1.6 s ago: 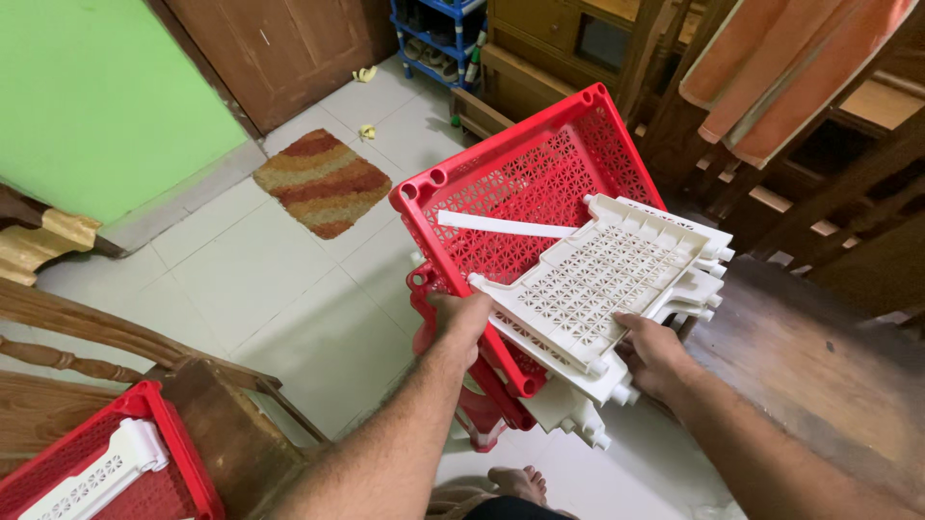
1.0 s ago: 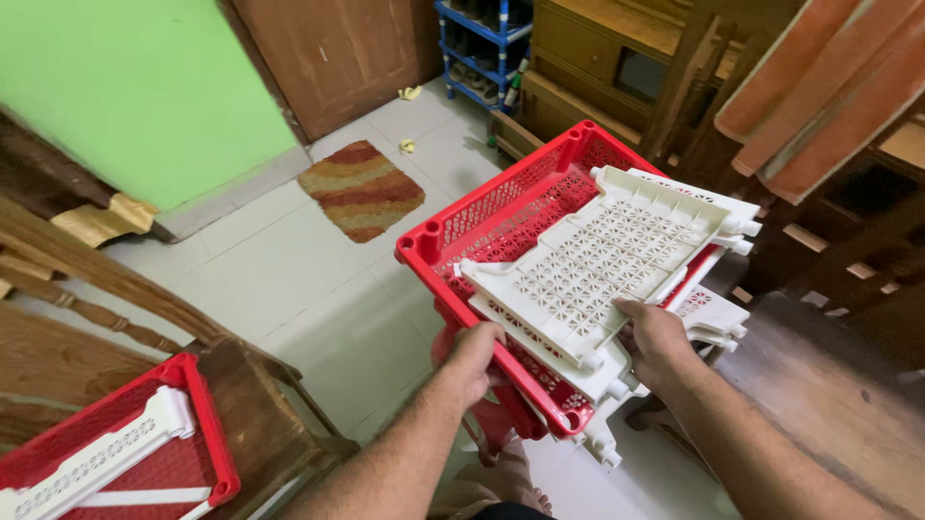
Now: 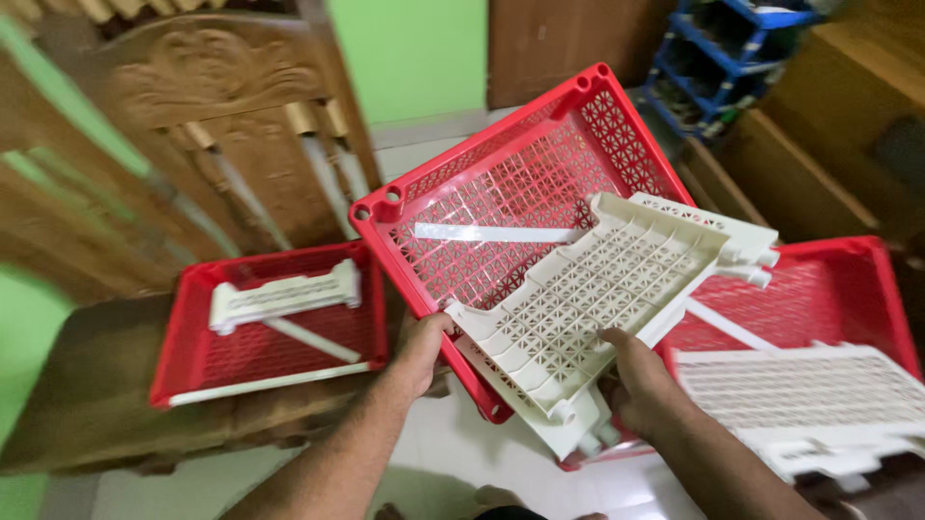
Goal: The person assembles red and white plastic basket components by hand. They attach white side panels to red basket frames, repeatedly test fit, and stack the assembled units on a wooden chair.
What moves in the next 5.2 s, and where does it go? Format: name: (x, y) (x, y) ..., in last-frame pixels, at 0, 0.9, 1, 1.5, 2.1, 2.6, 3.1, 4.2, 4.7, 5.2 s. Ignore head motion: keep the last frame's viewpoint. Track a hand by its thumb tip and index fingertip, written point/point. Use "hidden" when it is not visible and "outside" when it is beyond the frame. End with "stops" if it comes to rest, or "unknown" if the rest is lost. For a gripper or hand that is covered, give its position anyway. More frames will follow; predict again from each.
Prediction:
red plastic basket: (513, 231) (297, 299) (296, 297) (299, 331) (298, 331) (300, 336) (299, 338) (241, 314) stops
white lattice side panels: (600, 300) (371, 353) (354, 347) (319, 278) (295, 246) stops
white lattice side panels: (795, 404) (795, 404) (795, 404) (795, 404) (795, 404) (795, 404) (795, 404) (795, 404) (795, 404) (823, 393)
left hand: (449, 329)/(443, 297) (226, 353)/(235, 353) (215, 350)/(228, 352) (206, 352)/(222, 348) (200, 336)/(208, 331) (206, 339)/(195, 339) (207, 361)/(198, 369) (500, 347)/(473, 310) (683, 295)/(659, 262) (725, 269)/(707, 261)
right hand: (601, 335)/(592, 338) (342, 370)/(350, 366) (323, 353)/(330, 359) (273, 259)/(282, 269) (252, 223)/(276, 237) (398, 349)/(428, 334) (404, 347)/(423, 345) (588, 415)/(615, 426) (817, 463)/(823, 483) (840, 424)/(839, 465)

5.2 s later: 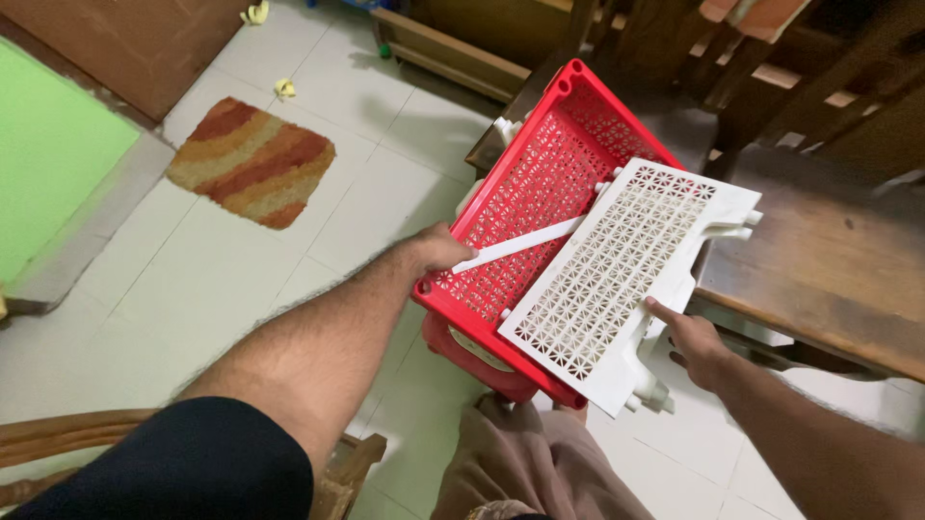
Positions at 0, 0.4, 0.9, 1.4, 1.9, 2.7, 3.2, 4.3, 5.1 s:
red plastic basket: (549, 231) (551, 222) (512, 268) outside outside outside outside outside outside
white lattice side panels: (624, 277) (631, 277) (636, 248) (346, 402) outside outside outside outside outside
left hand: (477, 253)/(460, 244) (452, 254)/(456, 254) (408, 352)/(421, 332) outside outside outside outside outside outside
right hand: (650, 303)/(669, 319) (650, 288)/(645, 293) (659, 238)/(664, 226) (361, 370)/(371, 312) outside outside outside outside outside

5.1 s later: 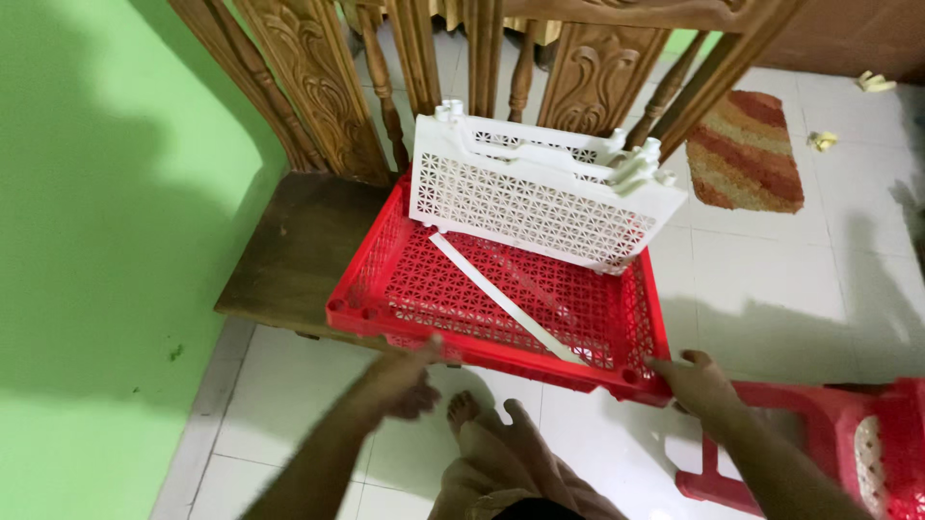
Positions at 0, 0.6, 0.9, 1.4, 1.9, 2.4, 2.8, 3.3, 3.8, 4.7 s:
red plastic basket: (506, 296) (527, 294) (512, 291) (381, 294) (267, 266) (272, 258) (289, 253) (295, 250) (262, 241) (262, 241)
left hand: (434, 336)/(431, 377) (410, 269)/(398, 274) (385, 263)/(380, 269) (252, 280)/(245, 285) (159, 262)/(149, 268) (196, 250)/(186, 253) (220, 247)/(208, 249) (238, 245)/(213, 245) (322, 266)/(312, 252) outside/(794, 503)
right hand: (651, 361)/(683, 361) (653, 360)/(654, 354) (655, 379)/(657, 371) (542, 343)/(551, 331) (423, 300)/(434, 290) (413, 302)/(427, 307) (421, 336)/(426, 336) (426, 343)/(433, 350) (446, 359)/(465, 373) outside

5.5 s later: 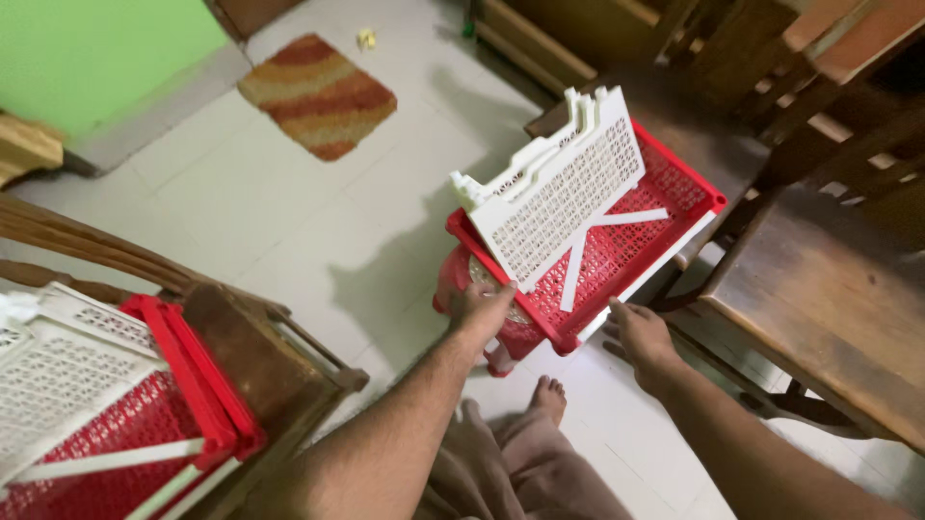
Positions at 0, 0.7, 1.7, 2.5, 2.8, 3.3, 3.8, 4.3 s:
red basket with white panels: (585, 231) (593, 184) (390, 421) outside outside outside outside outside
left hand: (515, 286)/(496, 290) (536, 287)/(519, 283) outside outside outside outside outside outside
right hand: (614, 300)/(612, 307) (622, 241)/(613, 247) (451, 414)/(440, 415) outside outside outside outside outside

